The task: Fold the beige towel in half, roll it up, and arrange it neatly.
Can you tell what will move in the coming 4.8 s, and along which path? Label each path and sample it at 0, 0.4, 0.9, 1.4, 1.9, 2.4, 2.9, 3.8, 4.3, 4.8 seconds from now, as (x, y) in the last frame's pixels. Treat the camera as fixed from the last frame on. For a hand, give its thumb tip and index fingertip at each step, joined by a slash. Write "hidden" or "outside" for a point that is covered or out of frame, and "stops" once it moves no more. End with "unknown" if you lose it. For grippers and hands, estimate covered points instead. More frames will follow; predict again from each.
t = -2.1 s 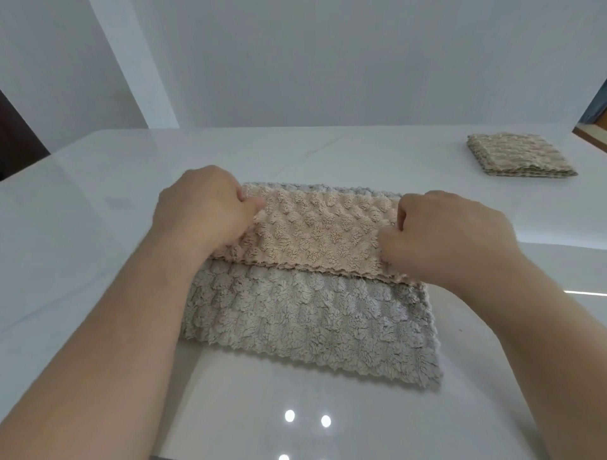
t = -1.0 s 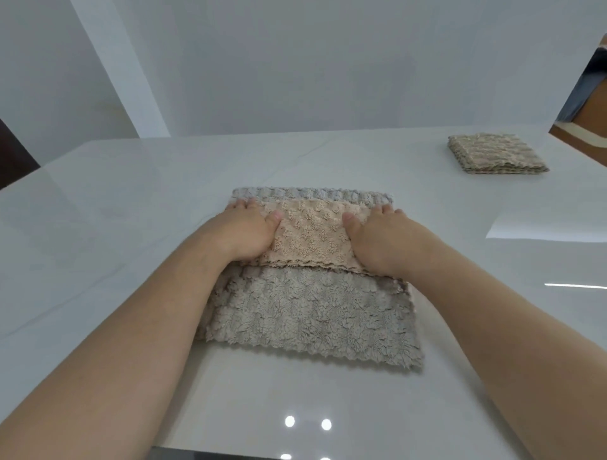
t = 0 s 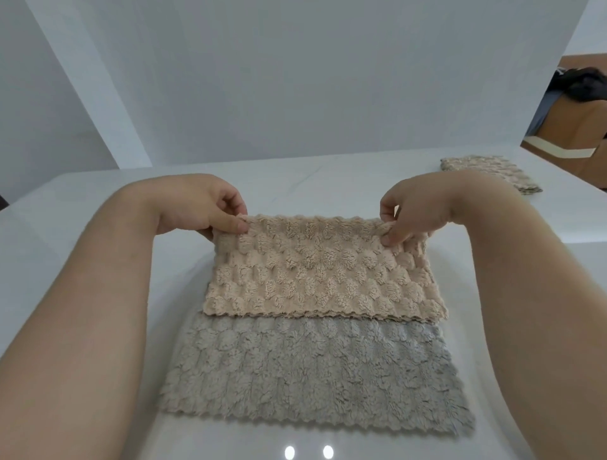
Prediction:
beige textured towel: (322, 267) (318, 242) (322, 193) (316, 201) (311, 213) (318, 209) (320, 205) (340, 171) (352, 168) (341, 182)
left hand: (244, 233)/(242, 225) (238, 196)/(241, 196) (245, 147)/(228, 134) (267, 130)/(226, 122) (297, 147)/(279, 122) (309, 148)/(298, 126) (307, 140)/(302, 122) (292, 178)/(310, 156) (287, 147)/(310, 156) (326, 163)/(309, 133)
right hand: (383, 244)/(394, 230) (381, 219)/(389, 212) (383, 167)/(391, 154) (367, 163)/(359, 168) (337, 189)/(322, 182) (329, 156)/(336, 171) (329, 147)/(337, 164) (370, 111)/(364, 111) (385, 107)/(380, 104) (356, 113)/(355, 114)

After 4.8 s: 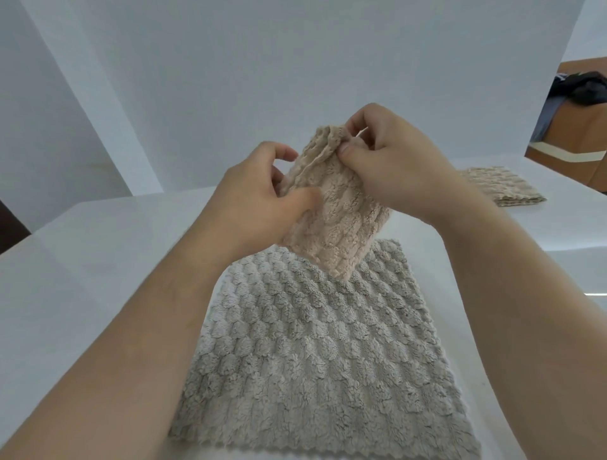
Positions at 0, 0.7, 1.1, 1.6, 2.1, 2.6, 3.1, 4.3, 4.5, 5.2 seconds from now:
beige textured towel: (334, 204) (301, 223) (267, 197) (284, 210) (286, 210) (281, 214) (257, 196) (251, 194) (263, 199) (308, 194)
left hand: (318, 187)/(300, 159) (283, 144)/(274, 170) (237, 123)/(240, 153) (248, 139)/(238, 176) (239, 156)/(243, 148) (273, 172)/(266, 163) (234, 158)/(218, 154) (237, 159)/(225, 135) (253, 156)/(243, 129) (291, 175)/(282, 146)
right hand: (344, 140)/(344, 140) (303, 157)/(318, 155) (301, 188)/(304, 213) (320, 170)/(314, 207) (328, 173)/(347, 166) (315, 187)/(318, 203) (280, 230)/(289, 209) (285, 253)/(278, 252) (308, 235)/(295, 245) (348, 164)/(337, 203)

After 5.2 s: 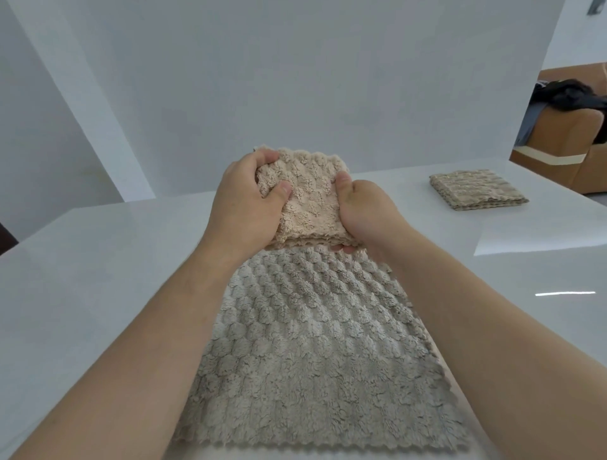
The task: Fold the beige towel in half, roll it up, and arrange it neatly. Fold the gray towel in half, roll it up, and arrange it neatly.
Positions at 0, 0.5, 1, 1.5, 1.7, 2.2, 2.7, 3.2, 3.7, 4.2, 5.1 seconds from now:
beige textured towel: (303, 197) (363, 224) (480, 270) (553, 284) (551, 288) (550, 293) (579, 295) (567, 293) (575, 274) stops
left hand: (287, 179)/(278, 151) (348, 198)/(344, 171) (505, 258)/(472, 232) (584, 289)/(559, 275) (592, 294)/(552, 268) outside/(570, 252) outside/(579, 241) outside/(588, 256) outside/(571, 233) (416, 286)/(386, 257) (276, 258)/(273, 240)
right hand: (342, 169)/(332, 206) (404, 175)/(385, 216) (556, 227)/(531, 217) outside outside outside outside outside/(606, 244) outside (475, 236)/(459, 238) (345, 247)/(353, 245)

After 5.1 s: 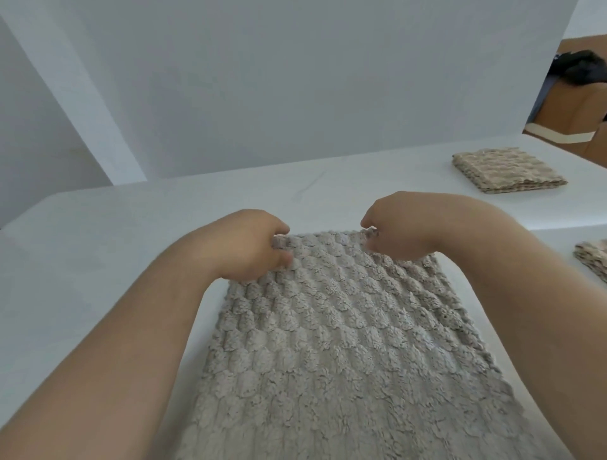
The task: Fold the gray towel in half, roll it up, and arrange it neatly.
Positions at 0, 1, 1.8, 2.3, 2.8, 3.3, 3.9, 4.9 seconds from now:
gray textured towel: (349, 337) (354, 338) (357, 340) (350, 305) (350, 268) (345, 251) (342, 249) (338, 241)
left hand: (294, 251)/(287, 229) (299, 249)/(309, 227) (316, 257)/(305, 271) (332, 303)/(334, 278) (324, 267)/(333, 225) (291, 286)/(304, 259) (289, 250)/(284, 232) (250, 185)/(244, 176)
right hand: (371, 237)/(378, 235) (370, 244)/(366, 226) (334, 257)/(363, 251) (345, 238)/(344, 233) (354, 264)/(353, 244) (359, 239)/(353, 202) (385, 220)/(393, 194) (392, 190)/(407, 182)

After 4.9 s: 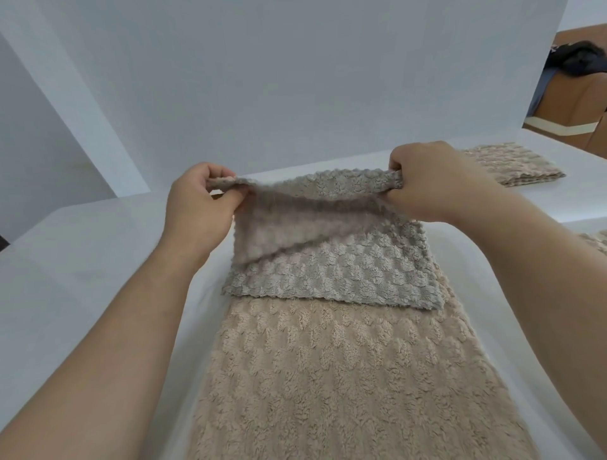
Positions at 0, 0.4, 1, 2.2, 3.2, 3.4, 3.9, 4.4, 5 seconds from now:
gray textured towel: (330, 242) (331, 256) (331, 261) (332, 264) (330, 239) (327, 226) (317, 189) (327, 243) (325, 243)
left hand: (245, 191)/(238, 183) (242, 217)/(245, 204) (245, 259)/(248, 248) (249, 308)/(242, 283) (235, 252)/(237, 250) (233, 226)/(232, 233) (224, 181)/(224, 181) (253, 238)/(248, 219) (241, 213)/(239, 235)
right hand: (385, 189)/(399, 181) (394, 209)/(389, 205) (407, 246)/(396, 243) (396, 318)/(392, 284) (404, 209)/(431, 214) (391, 193)/(425, 203) (394, 141)/(407, 159) (385, 200)/(401, 201) (394, 202)/(424, 221)

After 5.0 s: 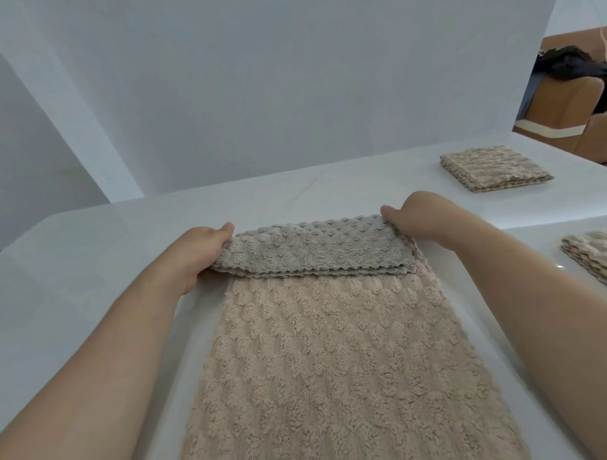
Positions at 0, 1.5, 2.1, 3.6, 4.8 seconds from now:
gray textured towel: (318, 248) (308, 232) (312, 214) (305, 215) (313, 217)
left hand: (234, 218)/(233, 241) (229, 219)/(212, 202) (227, 189)/(228, 187) (272, 192)/(219, 210) (259, 207)/(257, 178)
right hand: (386, 206)/(415, 225) (387, 200)/(392, 182) (407, 161)/(394, 161) (350, 176)/(373, 177) (367, 188)/(333, 191)

